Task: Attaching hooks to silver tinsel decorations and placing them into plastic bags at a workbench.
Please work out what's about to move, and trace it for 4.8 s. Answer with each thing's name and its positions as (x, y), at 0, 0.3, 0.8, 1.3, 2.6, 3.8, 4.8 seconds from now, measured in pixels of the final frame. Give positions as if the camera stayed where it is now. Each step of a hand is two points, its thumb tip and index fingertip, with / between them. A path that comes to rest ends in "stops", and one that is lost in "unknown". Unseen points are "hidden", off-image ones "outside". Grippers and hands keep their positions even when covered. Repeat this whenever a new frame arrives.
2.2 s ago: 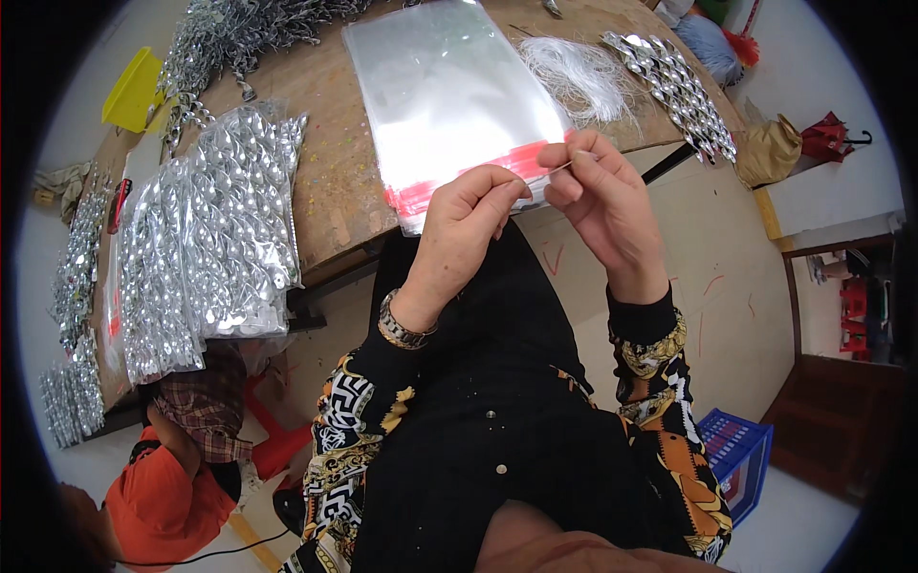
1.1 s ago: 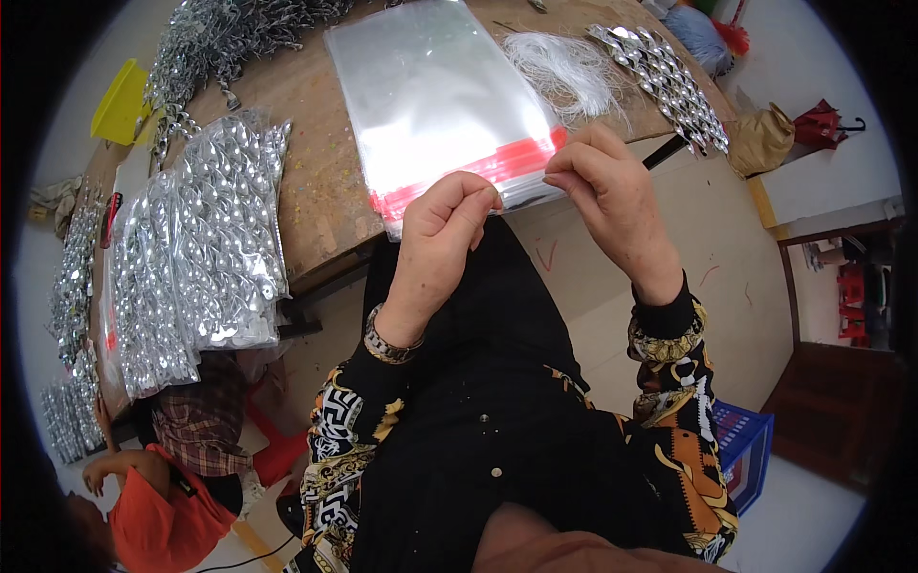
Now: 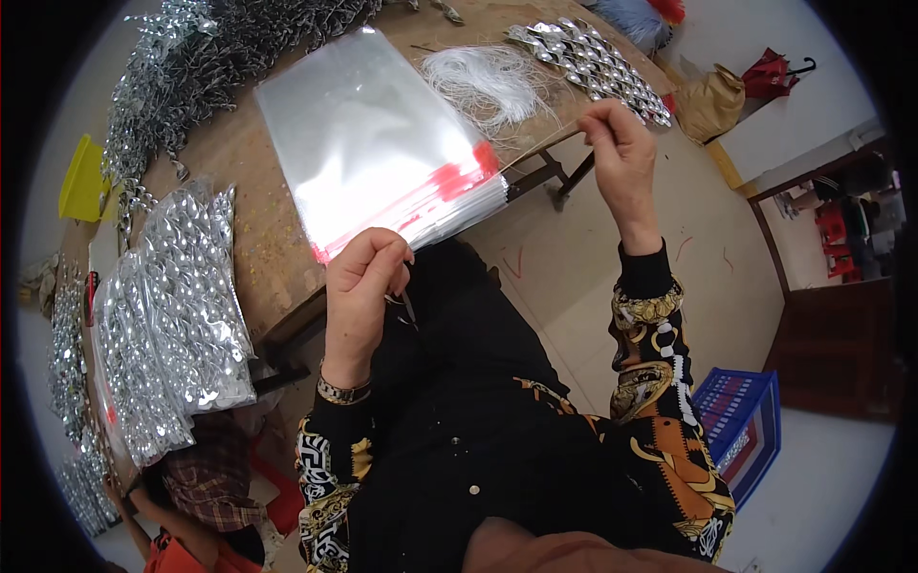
white string: (496, 175) (487, 181) (506, 171) (525, 202) hidden hidden hidden
silver spiral strip: (406, 305) (409, 304) (414, 300) (471, 266) (525, 151) (605, 54) hidden
left hand: (395, 245)/(405, 252) (402, 231)/(413, 238) (410, 232)/(420, 241) (482, 284)/(489, 251) (479, 143)/(463, 110) (427, 221)/(441, 208) (339, 229)/(345, 211)
right hand: (585, 119)/(582, 121) (563, 142)/(560, 148) (596, 126)/(593, 131) (573, 161)/(571, 163) (593, 209)/(593, 206) (628, 65)/(628, 63) outside

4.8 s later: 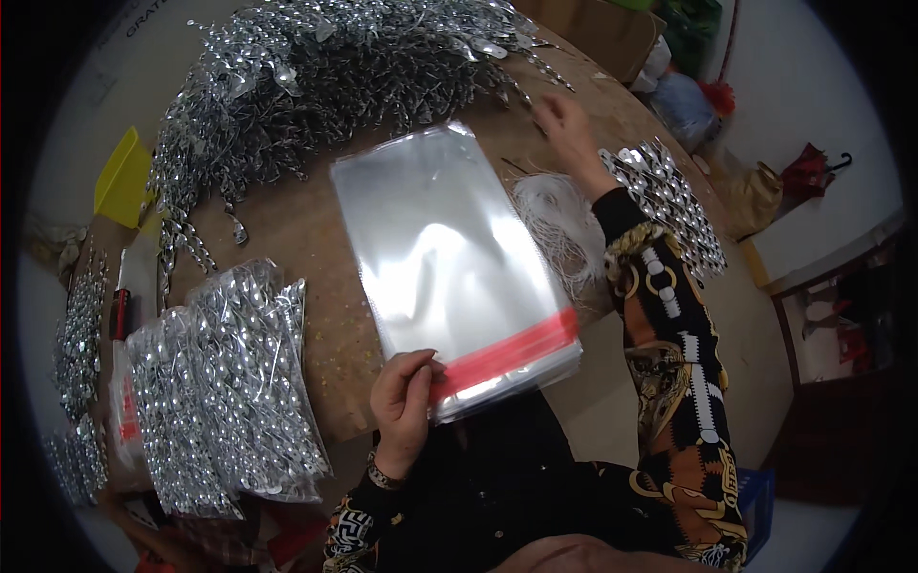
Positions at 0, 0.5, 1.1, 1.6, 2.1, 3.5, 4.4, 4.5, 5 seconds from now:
bunch of silver spiral strips: hidden hidden hidden (450, 26) (451, 20) (436, 96) (391, 240) (384, 252) (386, 271)
silver spiral strip: hidden hidden hidden hidden hidden hidden (485, 186) (484, 204) (502, 232)
left hand: (425, 371)/(432, 355) (402, 380)/(405, 360) (413, 388)/(420, 371) (414, 385)/(420, 369) (414, 386)/(423, 370) (331, 271)/(362, 244) (398, 269)/(413, 266) (400, 272)/(419, 264) (408, 293)/(412, 281)
right hand: (534, 110)/(542, 99) (523, 23)/(552, 14) (461, 4)/(479, 12) (483, 16)/(496, 11) (489, 3)/outside (544, 158)/(532, 123) (492, 277)/(465, 252) (479, 302)/(451, 271) (469, 357)/(453, 301)

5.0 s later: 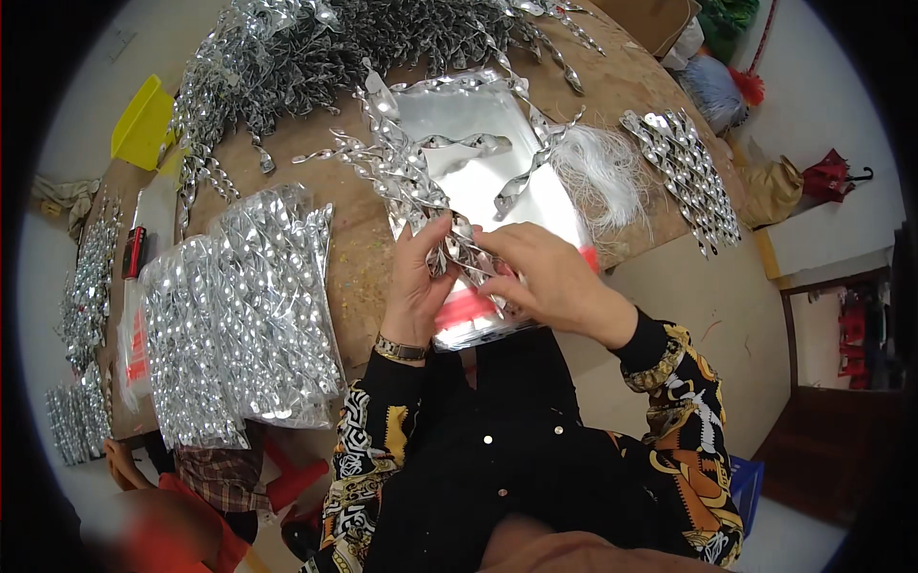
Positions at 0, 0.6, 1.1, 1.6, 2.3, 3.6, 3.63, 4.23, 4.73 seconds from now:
bunch of silver spiral strips: (419, 193) (417, 203) (431, 207) (387, 224) (368, 236) (373, 254) (371, 255) (364, 251) (379, 251)
silver spiral strip: (535, 163) (555, 145) (522, 81) hidden hidden hidden hidden hidden hidden
silver spiral strip: (445, 143) (445, 143) (445, 143) (419, 119) hidden hidden hidden hidden hidden
left hand: (438, 218)/(442, 208) (440, 229)/(438, 215) (455, 241)/(454, 222) (421, 249)/(424, 228) (414, 289)/(403, 254) (409, 272)/(399, 254) (405, 272)/(395, 255) (387, 283)/(381, 257) (415, 286)/(418, 256)
right hand: (494, 280)/(483, 224) (539, 166)/(551, 170) (537, 164)/(541, 123) (495, 117)/(501, 112) (382, 232)/(373, 226) (505, 203)/(495, 198) (511, 192)/(499, 186) (396, 247)/(396, 229) (397, 249)/(399, 250)

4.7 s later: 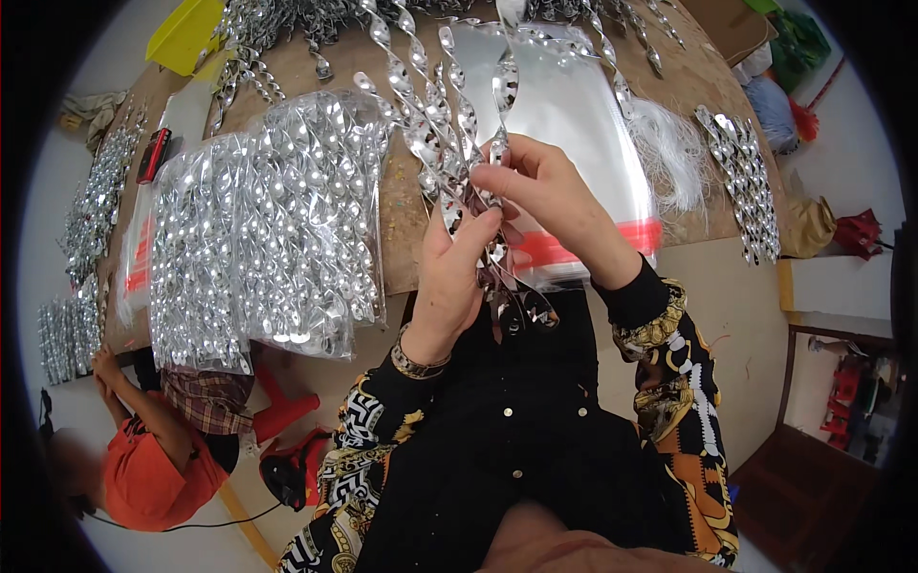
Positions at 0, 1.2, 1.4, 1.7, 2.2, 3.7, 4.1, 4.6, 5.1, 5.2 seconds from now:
bunch of silver spiral strips: (456, 169) (440, 160) (443, 158) (447, 153) (450, 157) (436, 145) (439, 152) (438, 156) (426, 158) (431, 153)
silver spiral strip: (531, 39) (531, 39) (531, 39) (531, 39) (531, 39) (522, 70) (532, 122) (511, 141) (474, 174) (482, 162)
left hand: (492, 213)/(497, 184) (452, 205)/(470, 187) (466, 207)/(487, 198) (483, 214)/(505, 214) (459, 215)/(433, 173) (472, 214)/(467, 185) (486, 217)/(464, 179) (489, 247)/(460, 210) (466, 256)/(424, 202) (468, 263)/(435, 208)
right hand: (480, 170)/(476, 173) (462, 137)/(472, 116) (458, 157)/(458, 148) (450, 178)/(452, 154) (453, 135)/(456, 116) (543, 89)/(540, 94) (566, 160)/(553, 150) (541, 170)/(537, 178) (513, 199)/(513, 205) (528, 198)/(526, 204)

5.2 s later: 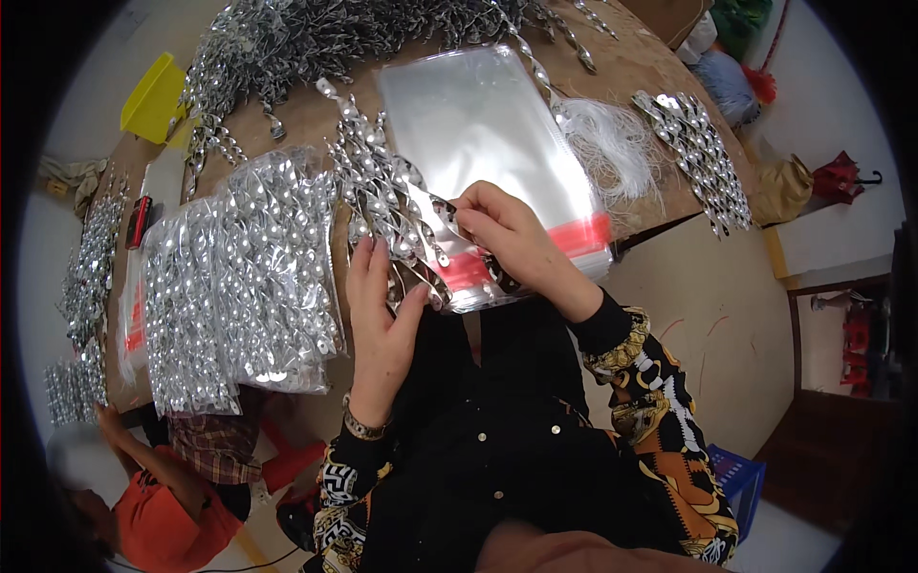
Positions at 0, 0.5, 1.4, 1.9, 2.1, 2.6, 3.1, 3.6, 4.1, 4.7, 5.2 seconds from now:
silver spiral strip: (413, 193) (403, 254) (344, 198) (335, 183) (347, 181) (330, 237) (382, 236) (580, 339) (586, 371) (554, 306) (550, 306)
silver spiral strip: (538, 69) (538, 69) (538, 69) outside outside hidden hidden hidden hidden hidden hidden
left hand: (417, 289)/(379, 243) (478, 295)/(478, 267) (471, 278)/(474, 248) (480, 285)/(489, 238) (479, 283)/(491, 238) (455, 264)/(454, 220) (512, 280)/(516, 235) (577, 407)/(588, 382) (582, 380)/(590, 354) (556, 321)/(556, 332) (553, 320)/(554, 333)
right hand: (461, 218)/(463, 224) (457, 257)/(451, 253) (564, 95)/(560, 92) (588, 6)/(590, 2) outside (508, 90)/(497, 69) (564, 296)/(551, 290) (715, 304)/(709, 296) (613, 361)/(608, 357) (632, 250)/(634, 244) (616, 253)/(619, 248)

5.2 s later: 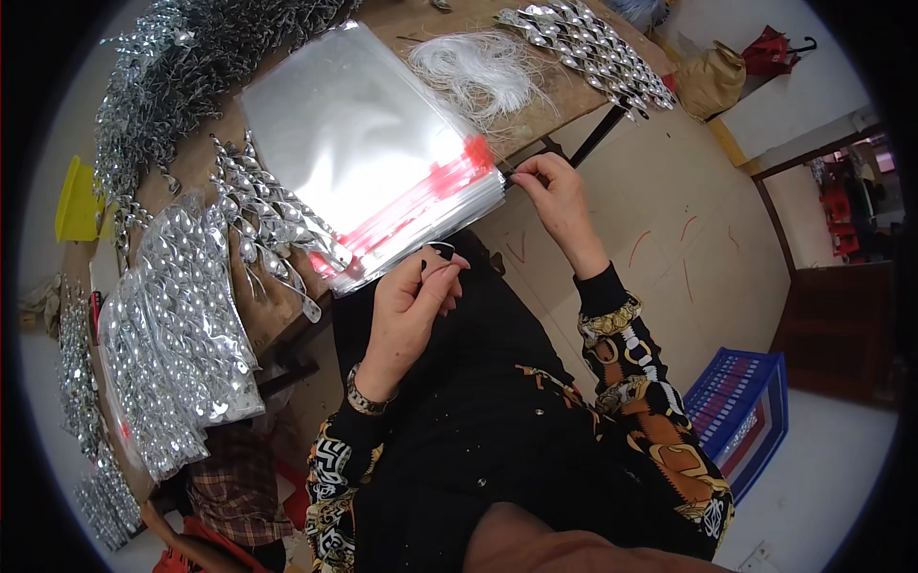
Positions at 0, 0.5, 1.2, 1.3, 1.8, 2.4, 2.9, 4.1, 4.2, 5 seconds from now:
silver spiral strip: (439, 254) (437, 242) (455, 222) (453, 222) (440, 230) (429, 264) (430, 233) (442, 235) (443, 235) (462, 253)
white string: (508, 172) (537, 146) (489, 224) (483, 231) (474, 236) (472, 267) (469, 234) (458, 237) (458, 237) (470, 253)
left hand: (448, 268)/(457, 281) (448, 257)/(457, 265) (479, 234)/(488, 233) (482, 235)/(488, 234) (468, 244)/(467, 253) (449, 275)/(445, 291) (433, 250)/(451, 242) (436, 254)/(455, 237) (437, 254)/(456, 238) (458, 271)/(470, 258)
right hand: (521, 176)/(524, 170) (552, 162)/(551, 164) (504, 240)/(506, 238) (497, 247)/(499, 243) (497, 257)/(494, 237) (496, 257)/(502, 251) (492, 241)/(495, 243) (480, 244)/(481, 247) (479, 244)/(481, 247) (479, 241)/(475, 238)

